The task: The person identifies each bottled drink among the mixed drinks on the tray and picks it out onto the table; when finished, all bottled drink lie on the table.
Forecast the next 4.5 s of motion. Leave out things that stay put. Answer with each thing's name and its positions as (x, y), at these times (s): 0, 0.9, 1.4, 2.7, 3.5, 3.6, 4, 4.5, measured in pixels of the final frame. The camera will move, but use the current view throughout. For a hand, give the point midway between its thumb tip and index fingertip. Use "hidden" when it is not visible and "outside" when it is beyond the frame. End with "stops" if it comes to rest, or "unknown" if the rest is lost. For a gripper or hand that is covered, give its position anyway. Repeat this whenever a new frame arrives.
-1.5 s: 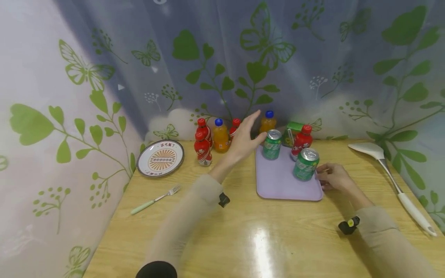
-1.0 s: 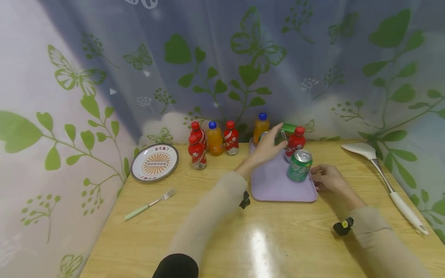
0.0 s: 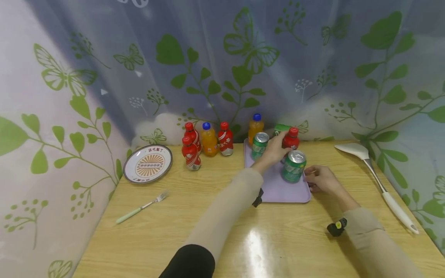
red cola bottle with red cap: (290, 144) (290, 143) (290, 135) (265, 122) (234, 127) (231, 129) (222, 135) (216, 143)
left hand: (287, 139) (288, 139) (288, 132) (262, 119) (231, 122) (228, 124) (219, 132) (213, 140)

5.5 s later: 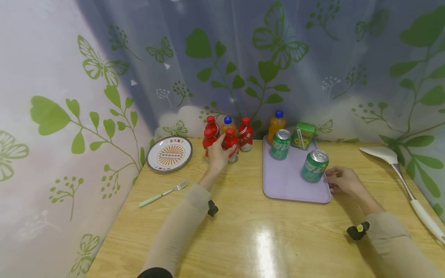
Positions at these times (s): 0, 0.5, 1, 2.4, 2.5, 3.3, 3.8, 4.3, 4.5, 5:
orange soda bottle with blue cap: (277, 127) (277, 127) (277, 127) (277, 127) (277, 127) (276, 127) (276, 124) (271, 117) stops
left hand: (231, 140) (229, 137) (253, 116) (271, 122) (272, 123) (275, 122) (274, 120) (271, 110) stops

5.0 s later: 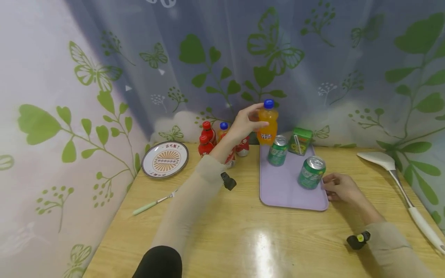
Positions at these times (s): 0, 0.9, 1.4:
orange soda bottle with blue cap: (267, 124) (252, 145) (249, 148)
left hand: (265, 115) (251, 137) (247, 140)

